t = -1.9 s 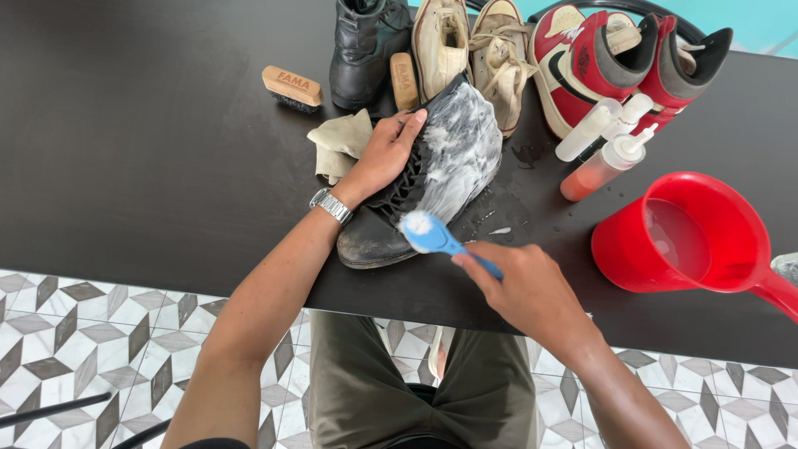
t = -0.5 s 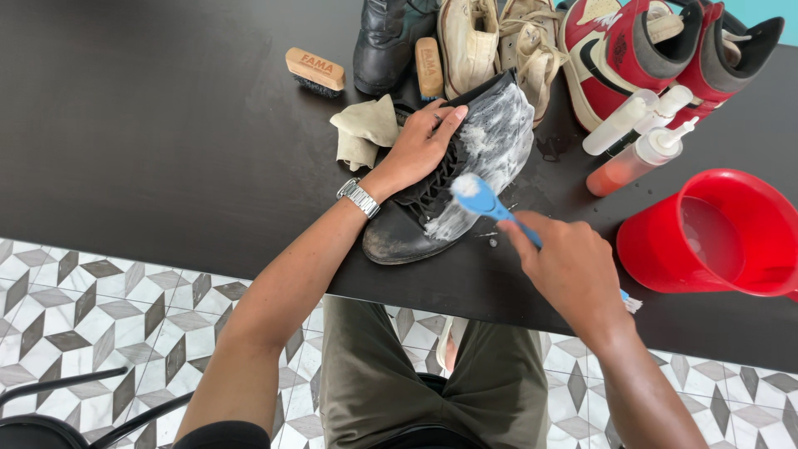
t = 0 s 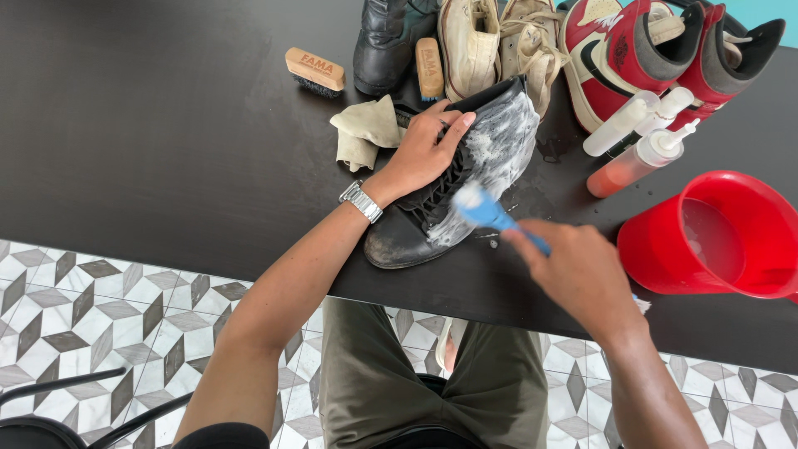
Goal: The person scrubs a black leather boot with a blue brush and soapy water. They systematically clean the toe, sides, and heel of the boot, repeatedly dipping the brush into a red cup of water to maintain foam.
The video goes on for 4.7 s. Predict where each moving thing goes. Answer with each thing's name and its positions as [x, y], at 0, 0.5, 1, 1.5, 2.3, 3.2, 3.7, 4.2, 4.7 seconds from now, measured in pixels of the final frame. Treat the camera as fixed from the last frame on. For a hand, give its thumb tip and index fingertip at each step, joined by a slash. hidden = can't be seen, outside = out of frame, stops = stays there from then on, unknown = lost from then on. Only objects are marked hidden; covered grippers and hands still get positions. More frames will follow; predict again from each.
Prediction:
black leather lace-up boot: [458, 175] [456, 174] [455, 173] [458, 171] [485, 164] stops
blue scrub brush: [515, 228] [511, 240] [517, 225] [459, 267] [592, 245] [779, 263] outside [779, 227] [534, 242]
left hand: [470, 113]/[451, 151] [467, 114]/[449, 150] [467, 113]/[447, 148] [467, 112]/[448, 145] [545, 140]/[550, 101] [721, 213]/[717, 224] [743, 198]/[752, 208] [634, 174]/[632, 179] [487, 156]/[463, 124]
right hand: [503, 244]/[507, 243] [496, 251]/[497, 249] [505, 239]/[508, 235] [457, 269]/[453, 257] [586, 253]/[580, 244] [752, 256]/[761, 265] [791, 259]/[792, 264] [766, 219]/[758, 223] [526, 244]/[534, 250]

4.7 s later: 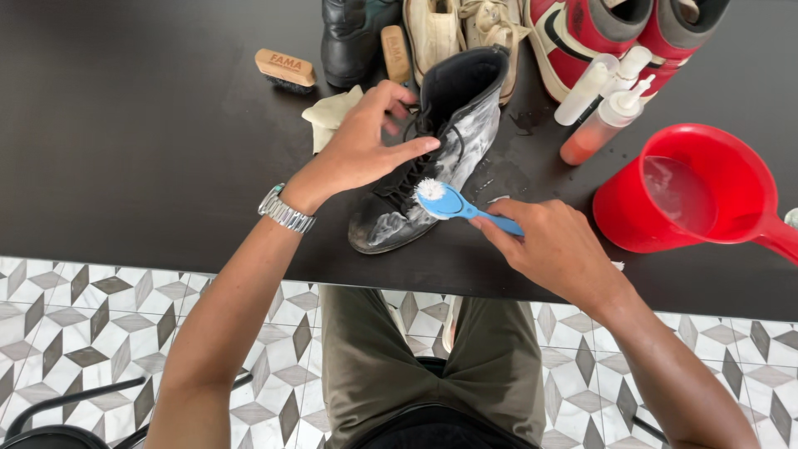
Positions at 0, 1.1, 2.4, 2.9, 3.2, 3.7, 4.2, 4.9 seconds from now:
black leather lace-up boot: [436, 152] [417, 194] [405, 147] stops
blue scrub brush: [489, 220] [554, 223] [536, 227] [531, 240] [542, 230] [539, 214] [522, 216] [530, 238]
left hand: [431, 141]/[410, 113] [392, 159]/[391, 189] [411, 114]/[336, 63] [402, 112]/[345, 65] [402, 115]/[345, 70] [401, 115]/[337, 70] stops
right hand: [480, 222]/[491, 228] [539, 225]/[541, 230] [534, 224]/[539, 224] [525, 238]/[528, 233] [527, 238]/[532, 230] [529, 218]/[536, 222] [520, 210]/[528, 218] [527, 236]/[529, 235]

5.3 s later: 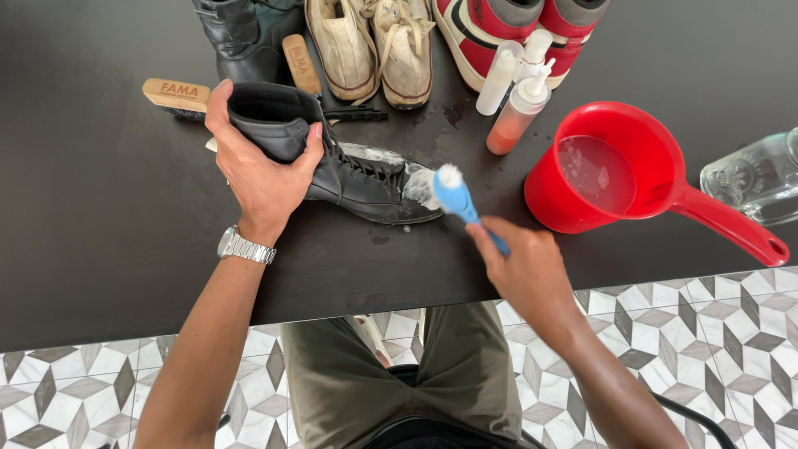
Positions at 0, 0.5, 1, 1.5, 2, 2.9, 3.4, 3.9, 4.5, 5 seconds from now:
blue scrub brush: [481, 228] [479, 228] [466, 220] [468, 220] [474, 193] [479, 213] [487, 209] [489, 206] [464, 228] [477, 216]
left hand: [318, 123]/[229, 84] [317, 124]/[227, 85] [317, 122]/[226, 83] [320, 122]/[227, 85] [318, 121]/[226, 85] [319, 123]/[225, 86] [321, 122]/[228, 86] [321, 122]/[230, 86] [322, 120]/[228, 84] [303, 135]/[197, 66]
right hand: [477, 225]/[481, 223] [474, 227]/[478, 225] [456, 225]/[468, 214] [456, 232]/[467, 224] [456, 203]/[471, 206] [460, 229]/[472, 216] [468, 225]/[479, 216] [475, 219]/[484, 209] [459, 229]/[467, 218] [469, 221]/[473, 217]

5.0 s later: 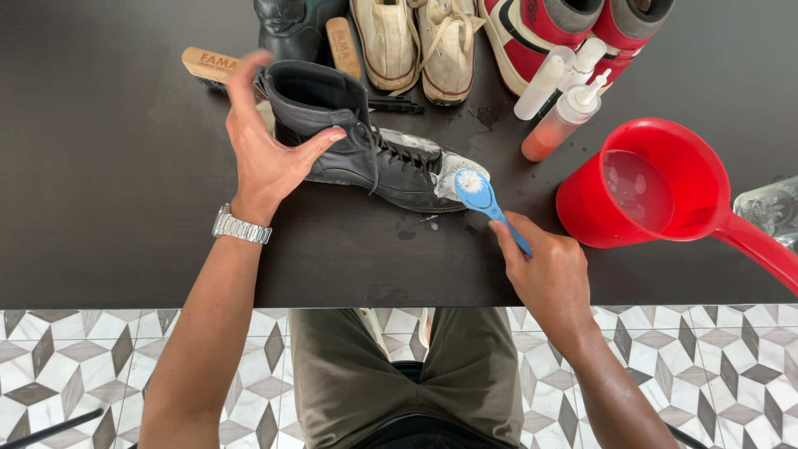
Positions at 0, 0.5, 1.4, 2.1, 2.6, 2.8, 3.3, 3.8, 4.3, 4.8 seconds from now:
black leather lace-up boot: [364, 146] [367, 150] [353, 141] [352, 141] [353, 139] [349, 136] [330, 131] stops
blue scrub brush: [505, 223] [527, 207] [488, 190] [483, 195] [491, 176] [479, 174] [463, 148] [489, 142] [491, 141] [471, 142]
left hand: [345, 124]/[249, 44] [356, 87]/[282, 123] [313, 95]/[308, 112] [309, 91]/[305, 99] [311, 93]/[307, 101] [305, 91]/[301, 102] [273, 85]/[274, 103] [266, 79]/[270, 97] [271, 79]/[272, 103] [271, 77]/[272, 106]
right hand: [497, 227]/[501, 224] [519, 213]/[521, 213] [472, 198]/[477, 193] [489, 186]/[493, 184] [492, 174]/[497, 172] [458, 183]/[461, 176] [457, 152]/[456, 153] [486, 140]/[482, 139] [484, 142]/[483, 141] [468, 145]/[473, 141]

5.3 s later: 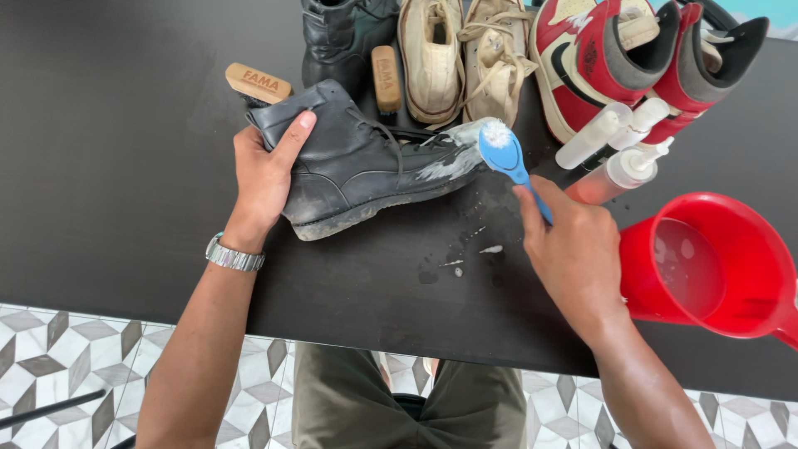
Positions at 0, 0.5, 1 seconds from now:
blue scrub brush: [529, 190] [515, 206] [506, 214]
right hand: [514, 196]/[513, 191] [494, 216]/[495, 207] [495, 219]/[492, 214]

